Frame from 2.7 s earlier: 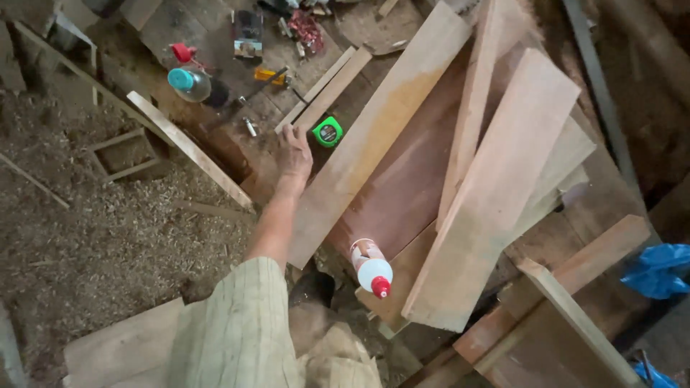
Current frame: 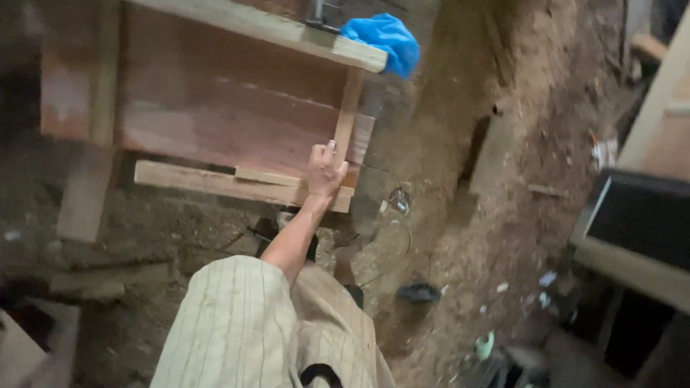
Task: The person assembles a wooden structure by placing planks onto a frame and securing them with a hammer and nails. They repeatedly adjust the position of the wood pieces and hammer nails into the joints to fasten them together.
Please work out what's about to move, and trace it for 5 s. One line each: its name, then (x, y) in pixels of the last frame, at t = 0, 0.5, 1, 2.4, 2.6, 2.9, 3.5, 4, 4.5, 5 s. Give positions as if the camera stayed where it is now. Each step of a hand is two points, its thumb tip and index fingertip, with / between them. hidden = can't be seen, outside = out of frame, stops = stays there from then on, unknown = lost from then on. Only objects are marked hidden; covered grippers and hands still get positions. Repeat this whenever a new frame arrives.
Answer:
short wooden strip: (346, 121) (344, 121) (339, 125) (337, 113) (330, 130) (330, 130) (330, 130) (332, 125) (337, 124) (341, 123)
claw hammer with dark handle: hidden hidden (402, 232) (365, 108) (371, 112) (296, 144) (312, 166) (362, 88) (333, 83) (392, 116)
left hand: (343, 163)/(332, 140) (345, 160)/(331, 140) (329, 158)/(323, 137) (340, 129)/(336, 120) (311, 148)/(302, 134) (262, 184)/(232, 164) (259, 181)/(223, 165) (338, 166)/(324, 147) stops

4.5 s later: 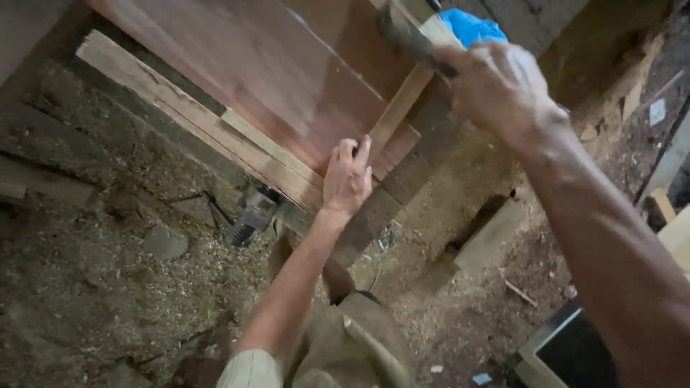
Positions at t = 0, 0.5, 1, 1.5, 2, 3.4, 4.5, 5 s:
claw hammer with dark handle: (433, 56) (477, 138) (430, 168) (411, 256) (367, 241) (392, 333) (459, 155) (486, 158)
left hand: (368, 167)/(368, 138) (368, 172)/(367, 141) (368, 172)/(369, 140) (366, 163)/(370, 135) (364, 155)/(369, 132) (407, 172)/(408, 165) (411, 104)/(414, 89) (390, 112)/(383, 77)
right hand: (480, 88)/(438, 58) (465, 159)/(471, 139) (425, 176)/(429, 166) (401, 270)/(402, 259) (364, 259)/(373, 241) (389, 333)/(388, 331) (454, 194)/(472, 161) (458, 185)/(478, 164)

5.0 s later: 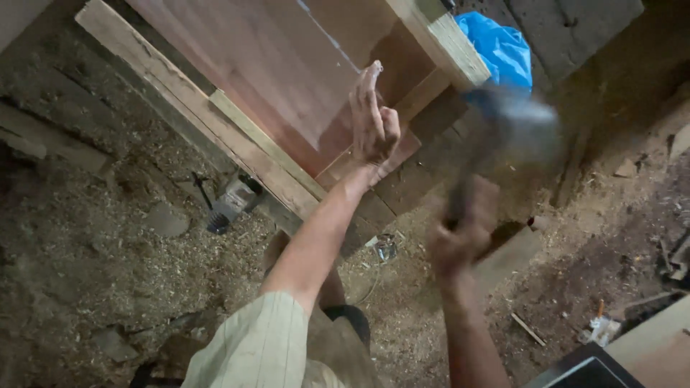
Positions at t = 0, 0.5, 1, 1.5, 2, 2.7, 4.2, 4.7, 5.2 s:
claw hammer with dark handle: (477, 167) (459, 140) (427, 153) (451, 306) (430, 297) (414, 173) (481, 242) (405, 336) (415, 302)
left hand: (384, 106)/(377, 66) (381, 104)/(374, 66) (370, 99)/(356, 61) (421, 169)/(428, 170) (434, 177)/(443, 169) (386, 128)/(374, 89) (399, 141)/(408, 135) (420, 179)/(412, 186) (413, 158)/(410, 163)
right hand: (444, 195)/(465, 172) (440, 192)/(462, 168) (430, 194)/(440, 166) (425, 308)/(423, 321) (409, 307)/(411, 312) (407, 217)/(429, 180) (441, 248)/(469, 238) (389, 336)/(393, 337) (398, 307)/(397, 312)

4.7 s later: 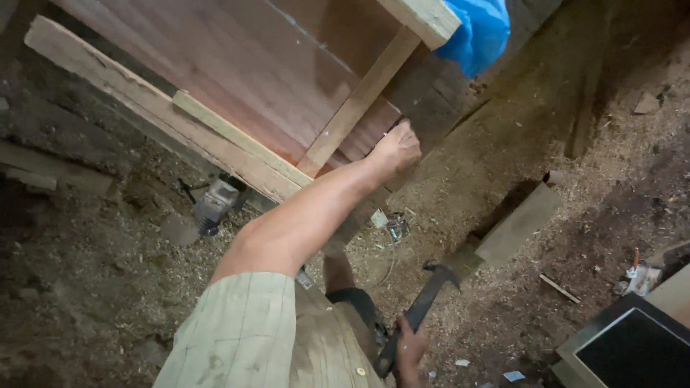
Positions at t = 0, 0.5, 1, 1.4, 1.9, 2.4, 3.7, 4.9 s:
claw hammer with dark handle: (417, 313) (420, 278) (402, 289) (414, 293) (450, 170) (439, 85) (426, 81) (566, 251)
left hand: (410, 153)/(403, 162) (392, 132)/(390, 137) (400, 152)/(396, 143) (428, 154)/(432, 149) (398, 53)/(400, 43) (390, 49)/(393, 9) (357, 38)/outside (375, 163)/(348, 164)
right hand: (401, 315)/(406, 315) (403, 285)/(402, 290) (385, 300)/(385, 305) (397, 302)/(398, 306) (432, 207)/(467, 180) (429, 141)/(455, 100) (413, 133)/(438, 103) (558, 264)/(563, 266)

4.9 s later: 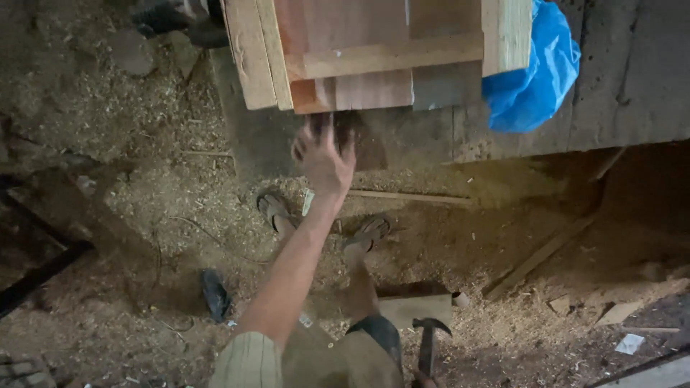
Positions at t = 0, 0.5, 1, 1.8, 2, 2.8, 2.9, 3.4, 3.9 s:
claw hammer with dark handle: (427, 354) (407, 332) (435, 269) (344, 106) (415, 86) (329, 124) (383, 141) (420, 318) (412, 330)
left hand: (360, 132)/(337, 110) (354, 128)/(344, 117) (298, 137)/(303, 119) (312, 51)/(277, 5) (274, 48)/outside (270, 58)/(223, 13) (283, 93)/(241, 53) (361, 136)/(343, 109) (467, 148)/(462, 111)
right hand: (413, 358)/(414, 364) (399, 351)/(408, 348) (423, 303)/(428, 305) (352, 157)/(360, 103) (370, 150)/(374, 154) (349, 172)/(341, 126) (370, 187)/(399, 148) (408, 340)/(414, 346) (401, 352)/(407, 351)

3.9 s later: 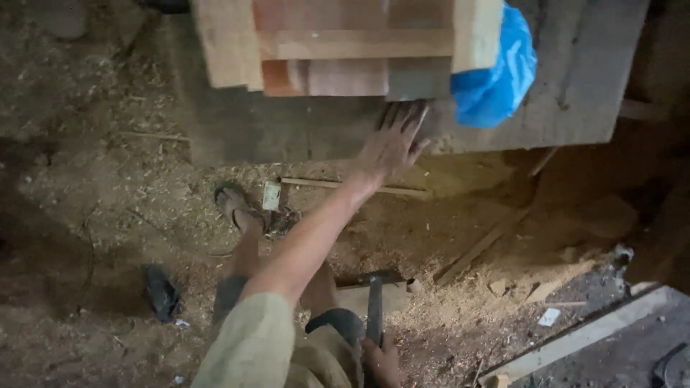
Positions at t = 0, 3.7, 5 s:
claw hammer with dark handle: (374, 318) (396, 309) (398, 255)
left hand: (432, 142)/(427, 106) outside (317, 38)/(330, 22)
right hand: (365, 339)/(370, 339) (386, 324)/(388, 328) (385, 279)/(392, 277)

